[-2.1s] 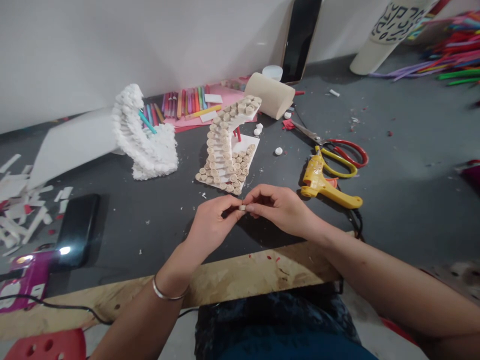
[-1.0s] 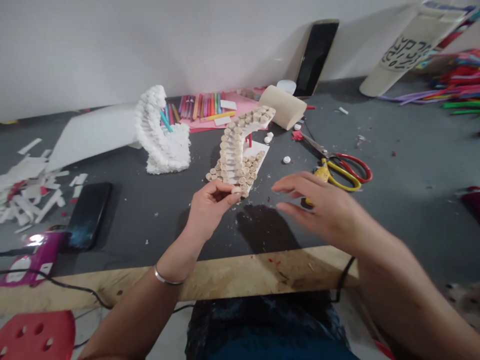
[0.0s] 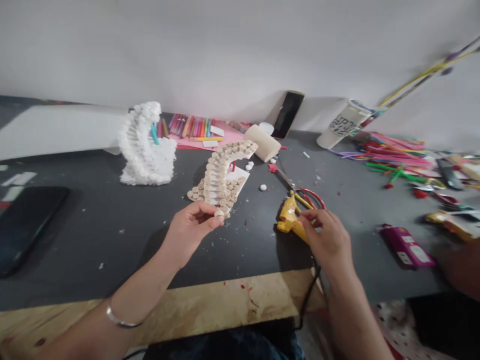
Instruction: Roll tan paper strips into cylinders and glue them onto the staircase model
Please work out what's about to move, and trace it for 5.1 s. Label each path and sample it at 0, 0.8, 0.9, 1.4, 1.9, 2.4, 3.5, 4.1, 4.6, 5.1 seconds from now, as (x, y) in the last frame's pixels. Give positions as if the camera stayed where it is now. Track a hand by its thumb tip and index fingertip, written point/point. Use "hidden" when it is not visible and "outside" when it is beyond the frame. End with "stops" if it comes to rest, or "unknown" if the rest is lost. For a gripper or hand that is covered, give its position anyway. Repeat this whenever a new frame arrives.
small rolled tan paper cylinder: (219, 213) (220, 214) (219, 212) (212, 208) (215, 210) (215, 210) (225, 217) (230, 224) (232, 226) (234, 229)
yellow hot glue gun: (292, 220) (297, 212) (307, 207) (263, 241) (262, 241) (265, 239) (267, 221) (270, 223) stops
left hand: (223, 217)/(217, 216) (224, 218)/(218, 216) (223, 218)/(216, 215) (216, 212)/(209, 210) (219, 214)/(213, 212) (219, 213)/(212, 212) (230, 219)/(219, 220) (236, 227)/(225, 227) (239, 229)/(228, 231) (241, 235)/(229, 233)
right hand: (303, 216)/(303, 218) (294, 227)/(295, 214) (292, 223)/(293, 215) (246, 249)/(251, 253) (242, 247)/(252, 252) (244, 243)/(255, 251) (248, 224)/(252, 227) (241, 226)/(251, 234) (243, 225)/(253, 234) (242, 230)/(248, 236)

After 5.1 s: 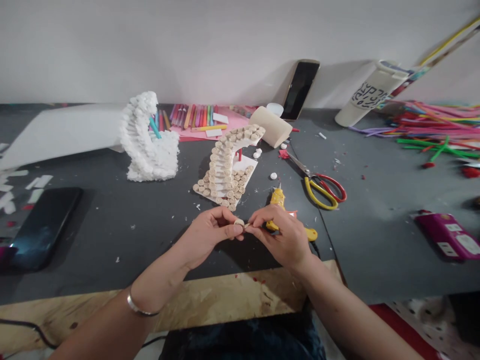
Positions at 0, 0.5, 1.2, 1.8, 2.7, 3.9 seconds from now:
small rolled tan paper cylinder: (240, 223) (240, 227) (238, 228) (209, 239) hidden (206, 242)
left hand: (247, 229)/(235, 227) (246, 234)/(237, 230) (242, 235)/(235, 232) (207, 239)/(203, 251) (213, 236)/(201, 245) (167, 210)/(166, 228)
right hand: (248, 224)/(256, 229) (246, 225)/(255, 226) (243, 230)/(249, 226) (258, 221)/(259, 226) (225, 248)/(210, 247) (212, 244)/(215, 240)

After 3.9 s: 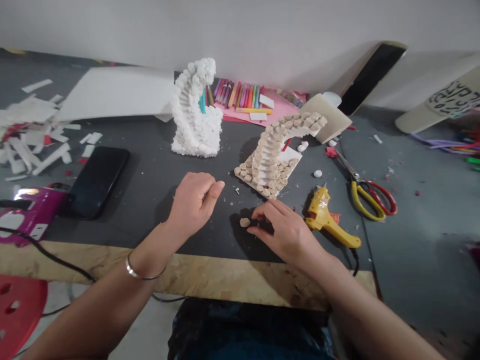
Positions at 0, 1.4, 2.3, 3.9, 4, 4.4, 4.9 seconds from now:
small rolled tan paper cylinder: (245, 222) (292, 224) (321, 216) (306, 199) (306, 197) (308, 194) (312, 193)
yellow hot glue gun: (324, 215) (324, 215) (324, 215) (349, 206) (378, 215) (376, 252) (361, 254)
left hand: (220, 182)/(213, 200) (232, 191)/(234, 200) (314, 223)/(319, 211) (312, 202)/(305, 198) (313, 202)/(302, 197) (316, 198)/(302, 192) (322, 198)/(305, 191)
right hand: (251, 225)/(255, 222) (297, 227)/(307, 227) (334, 228)/(352, 218) (349, 222)/(347, 215) (372, 226)/(366, 227) (381, 262)/(379, 267) (352, 259)/(372, 268)

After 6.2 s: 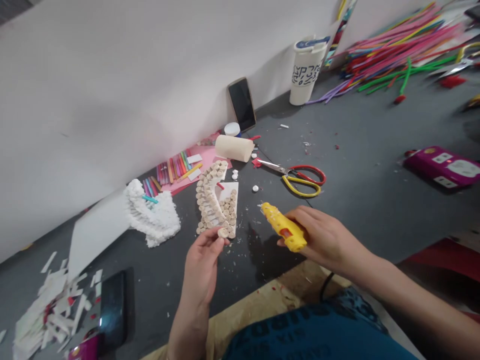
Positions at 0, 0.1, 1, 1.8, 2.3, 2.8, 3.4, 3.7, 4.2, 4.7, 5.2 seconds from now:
small rolled tan paper cylinder: (223, 233) (222, 221) hidden hidden hidden hidden hidden hidden hidden hidden hidden
yellow hot glue gun: (283, 226) (284, 221) (291, 223) (294, 222) (294, 222) (293, 221) (292, 221) (293, 222) (289, 225) (289, 227) (290, 232)
left hand: (223, 237)/(221, 229) (221, 225)/(217, 216) (233, 189)/(235, 180) (234, 183)/(239, 179) (235, 181)/(239, 179) (237, 185)/(240, 180) (236, 186)/(239, 180) (237, 186)/(240, 183) (236, 186)/(238, 180) (234, 184)/(237, 182) (232, 215)/(235, 221)
right hand: (284, 238)/(285, 225) (291, 230)/(284, 213) (307, 230)/(291, 212) (308, 229)/(291, 213) (308, 228)/(291, 212) (308, 228)/(292, 212) (307, 229)/(292, 211) (308, 229)/(293, 211) (304, 232)/(294, 220) (304, 234)/(289, 214) (312, 235)/(296, 219)

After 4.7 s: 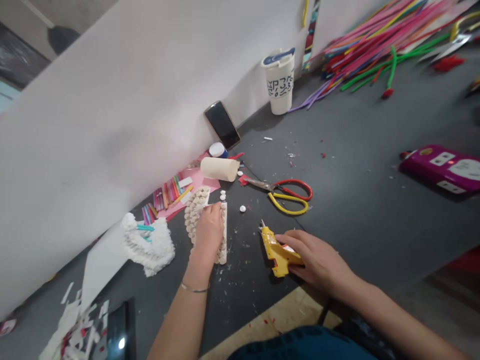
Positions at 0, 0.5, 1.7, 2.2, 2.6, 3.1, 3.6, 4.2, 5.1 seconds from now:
left hand: (220, 210)/(224, 206) (216, 247)/(220, 251) (238, 282)/(243, 291) (235, 280)/(240, 289) (237, 281)/(242, 289) (239, 280)/(243, 289) (241, 287)/(245, 295) (232, 281)/(239, 272) (260, 299)/(255, 299)
right hand: (294, 259)/(276, 239) (301, 263)/(282, 246) (226, 212)/(227, 213) (226, 210)/(229, 209) (227, 208)/(229, 209) (226, 210)/(229, 209) (246, 256)/(261, 266) (272, 292)/(281, 299) (227, 190)/(222, 183)

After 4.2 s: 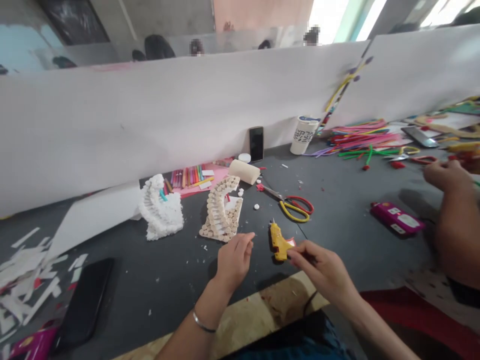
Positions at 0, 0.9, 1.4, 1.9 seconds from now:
tan tissue paper roll: (245, 171) (241, 172) (239, 169) (289, 209)
left hand: (250, 245)/(254, 243) (271, 264)/(259, 272) (271, 262)/(261, 268) (245, 232)/(253, 229)
right hand: (289, 251)/(291, 262) (256, 182)/(253, 176) (239, 180)/(242, 165) (299, 209)/(276, 216)

